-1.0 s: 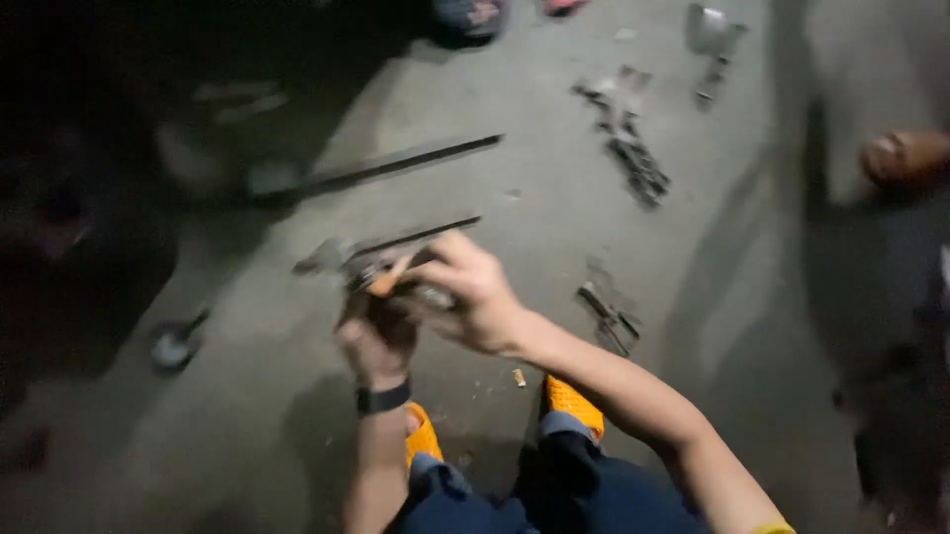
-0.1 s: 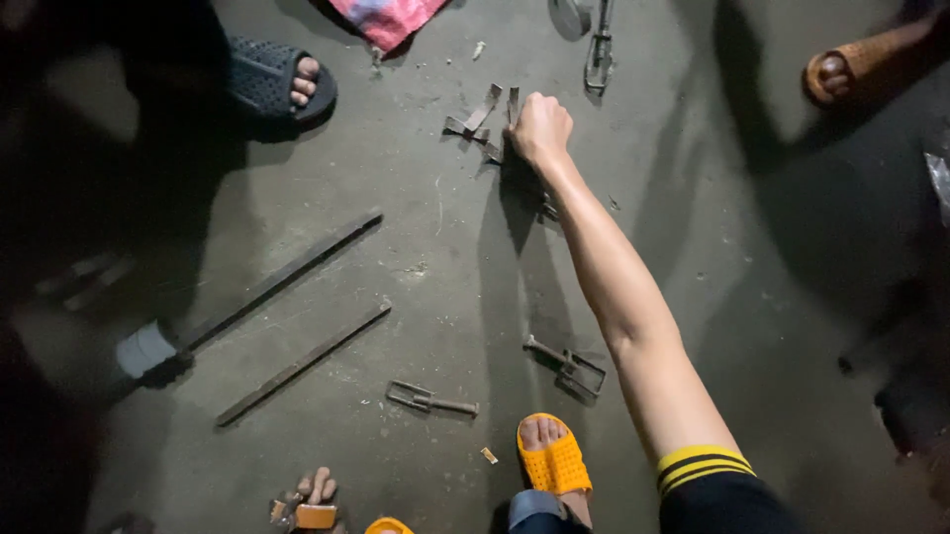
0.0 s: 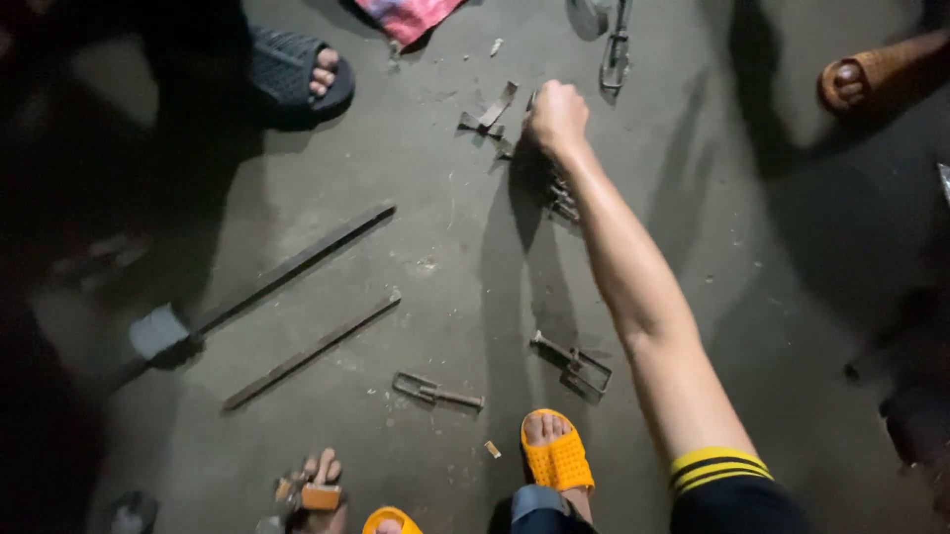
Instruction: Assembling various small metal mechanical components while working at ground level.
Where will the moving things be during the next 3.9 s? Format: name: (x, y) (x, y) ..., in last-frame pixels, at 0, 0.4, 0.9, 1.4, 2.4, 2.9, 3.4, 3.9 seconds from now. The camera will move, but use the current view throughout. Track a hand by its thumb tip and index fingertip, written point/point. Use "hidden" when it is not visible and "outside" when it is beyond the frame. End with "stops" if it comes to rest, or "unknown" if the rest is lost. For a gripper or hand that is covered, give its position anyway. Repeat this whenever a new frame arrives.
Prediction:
metal screw clamp assembly with curved parts: (285, 463) (299, 447) (215, 492) (257, 472) outside outside (249, 509) (279, 513)
small bent metal strip: (530, 105) (323, 410) outside outside outside outside outside outside
right hand: (538, 115)/(541, 115) (402, 345)/(411, 334) outside outside outside outside (312, 474)/(321, 466) (345, 487)/(377, 473)

